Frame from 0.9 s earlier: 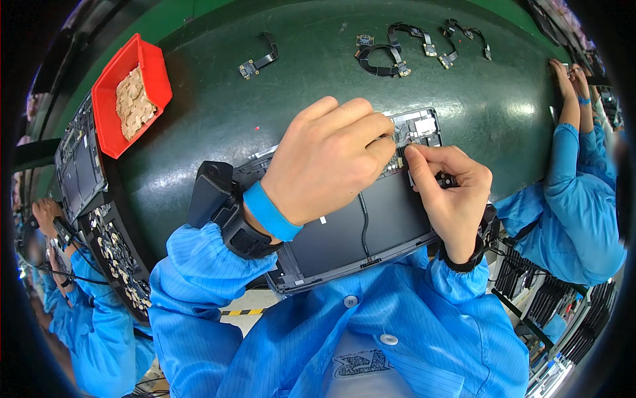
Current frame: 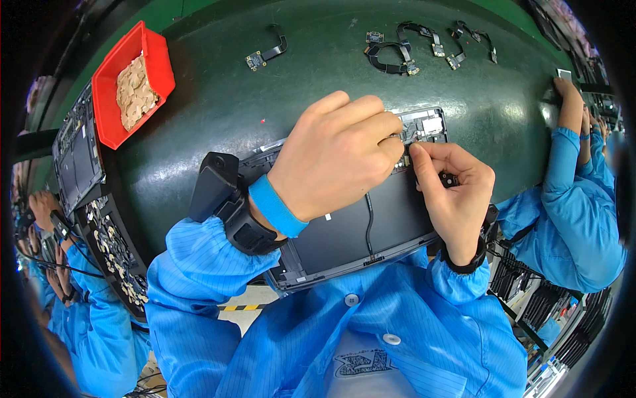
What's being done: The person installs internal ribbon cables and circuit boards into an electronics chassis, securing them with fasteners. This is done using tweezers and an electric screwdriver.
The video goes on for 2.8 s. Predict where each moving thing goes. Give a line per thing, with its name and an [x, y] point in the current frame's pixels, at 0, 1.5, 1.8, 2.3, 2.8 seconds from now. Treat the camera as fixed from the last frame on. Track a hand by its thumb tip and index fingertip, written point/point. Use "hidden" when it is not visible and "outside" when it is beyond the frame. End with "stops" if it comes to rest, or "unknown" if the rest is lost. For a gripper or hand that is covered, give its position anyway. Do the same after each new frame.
black ribbon cable with small circuit board: [443, 178] [427, 171] [429, 178] [438, 171] [417, 174]
left hand: [377, 156]/[387, 143] [384, 161]/[393, 154] [371, 155]/[394, 149] [420, 193]/[431, 176] [414, 191]/[429, 180]
right hand: [416, 153]/[414, 150] [437, 141]/[437, 132] [441, 157]/[439, 159] [465, 149]/[451, 140] [471, 148]/[458, 139]

